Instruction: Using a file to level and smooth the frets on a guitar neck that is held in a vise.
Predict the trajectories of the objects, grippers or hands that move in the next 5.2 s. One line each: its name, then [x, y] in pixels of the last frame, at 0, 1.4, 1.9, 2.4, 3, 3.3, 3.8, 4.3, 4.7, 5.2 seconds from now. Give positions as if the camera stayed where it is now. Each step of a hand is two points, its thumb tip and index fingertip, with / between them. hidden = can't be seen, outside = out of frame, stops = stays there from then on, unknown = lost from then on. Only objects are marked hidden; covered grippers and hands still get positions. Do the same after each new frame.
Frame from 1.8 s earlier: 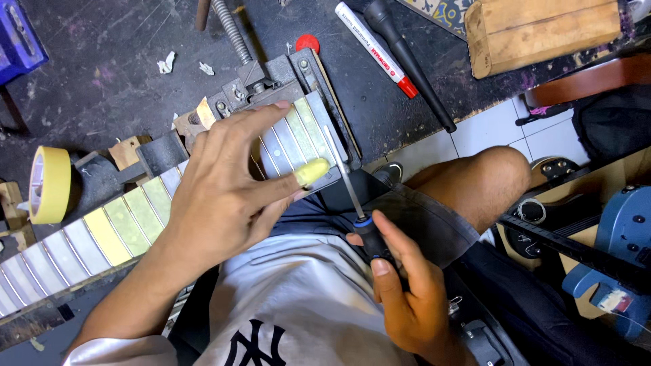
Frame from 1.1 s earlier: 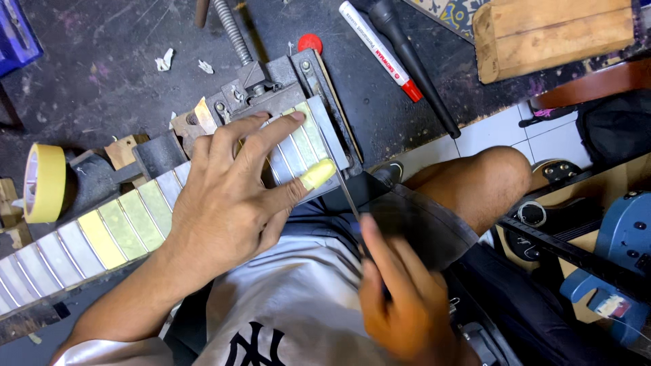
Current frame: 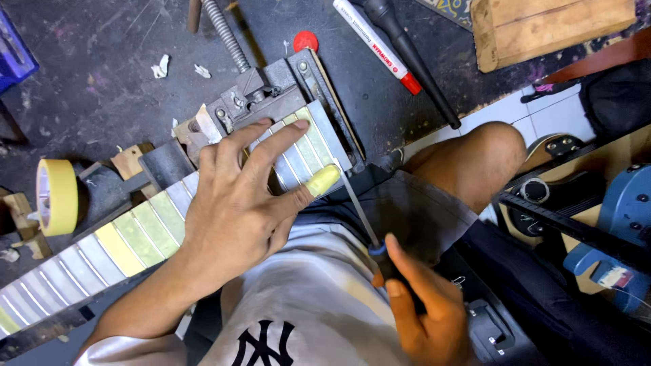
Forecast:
metal file with black and blue handle: [372, 239] [387, 210] [371, 238] [369, 234] [365, 223] [342, 178] [340, 166] [342, 168] [359, 200] [361, 211]
left hand: [308, 189]/[323, 187] [318, 234]/[305, 217] [312, 192]/[305, 198] [304, 187]/[309, 186] [316, 195]/[315, 180] [316, 195]/[323, 153] [317, 187]/[311, 148] [317, 190]/[314, 144] [315, 189]/[305, 182] [314, 192]/[312, 185]
right hand: [396, 277]/[393, 235] [412, 263]/[411, 211] [389, 278]/[389, 244] [384, 275]/[384, 242] [387, 268]/[386, 223] [362, 235]/[357, 190] [369, 223]/[362, 173] [370, 226]/[363, 173] [386, 250]/[377, 202] [383, 255]/[381, 209]

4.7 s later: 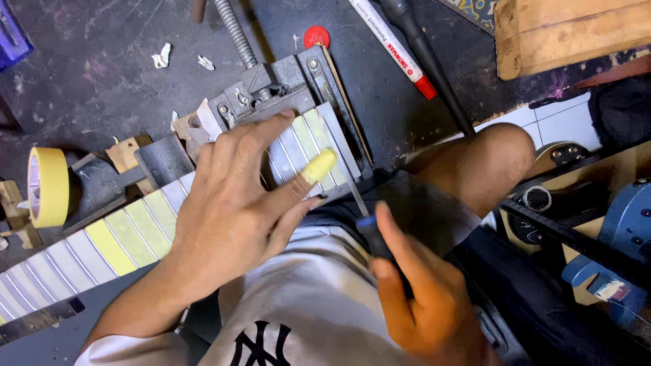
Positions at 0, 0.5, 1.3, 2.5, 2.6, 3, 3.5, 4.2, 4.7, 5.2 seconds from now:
metal file with black and blue handle: [363, 209] [364, 222] [399, 262] [394, 249] [386, 245] [375, 249] [377, 249] [351, 194] [343, 179] [343, 177]
left hand: [318, 197]/[307, 188] [316, 200]/[315, 191] [312, 201]/[319, 146] [310, 209]/[306, 187] [310, 208]/[322, 191] [305, 204]/[310, 204] [311, 205]/[327, 192] [307, 205]/[306, 203] [314, 204]/[301, 194] [316, 203]/[304, 188]
right hand: [389, 263]/[382, 212] [386, 269]/[386, 221] [427, 313]/[421, 263] [412, 301]/[415, 256] [403, 301]/[402, 253] [391, 298]/[390, 258] [395, 294]/[396, 255] [365, 248]/[364, 198] [361, 240]/[360, 190] [359, 235]/[360, 185]

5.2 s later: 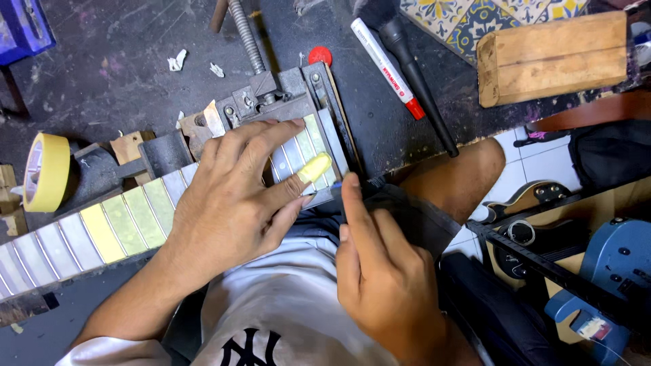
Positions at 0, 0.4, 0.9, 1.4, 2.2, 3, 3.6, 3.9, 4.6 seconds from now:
metal file with black and blue handle: [337, 176] [335, 177] [351, 206] [364, 245] [354, 222] [361, 249] [364, 228] [352, 242] [333, 182]
left hand: [309, 200]/[298, 185] [306, 201]/[303, 175] [305, 198]/[310, 168] [306, 195]/[299, 200] [302, 209]/[322, 191] [313, 201]/[291, 166] [304, 220]/[303, 212] [302, 205]/[303, 194] [299, 199]/[311, 178]
right hand: [348, 233]/[352, 184] [349, 236]/[352, 184] [367, 261]/[367, 209] [374, 288]/[375, 241] [367, 270]/[371, 224] [367, 287]/[379, 246] [371, 276]/[382, 242] [357, 286]/[360, 250] [340, 236]/[342, 198]

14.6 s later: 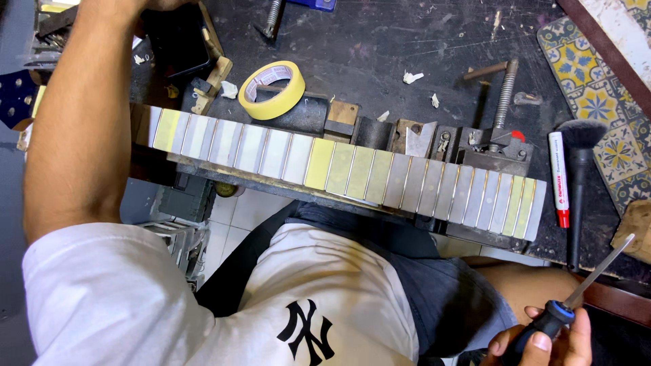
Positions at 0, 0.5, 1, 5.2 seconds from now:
metal file with black and blue handle: [570, 301] [573, 305] [551, 304] [577, 351]
right hand: [546, 336]/[586, 313] [551, 338]/[589, 318] [533, 344]/[569, 325] outside

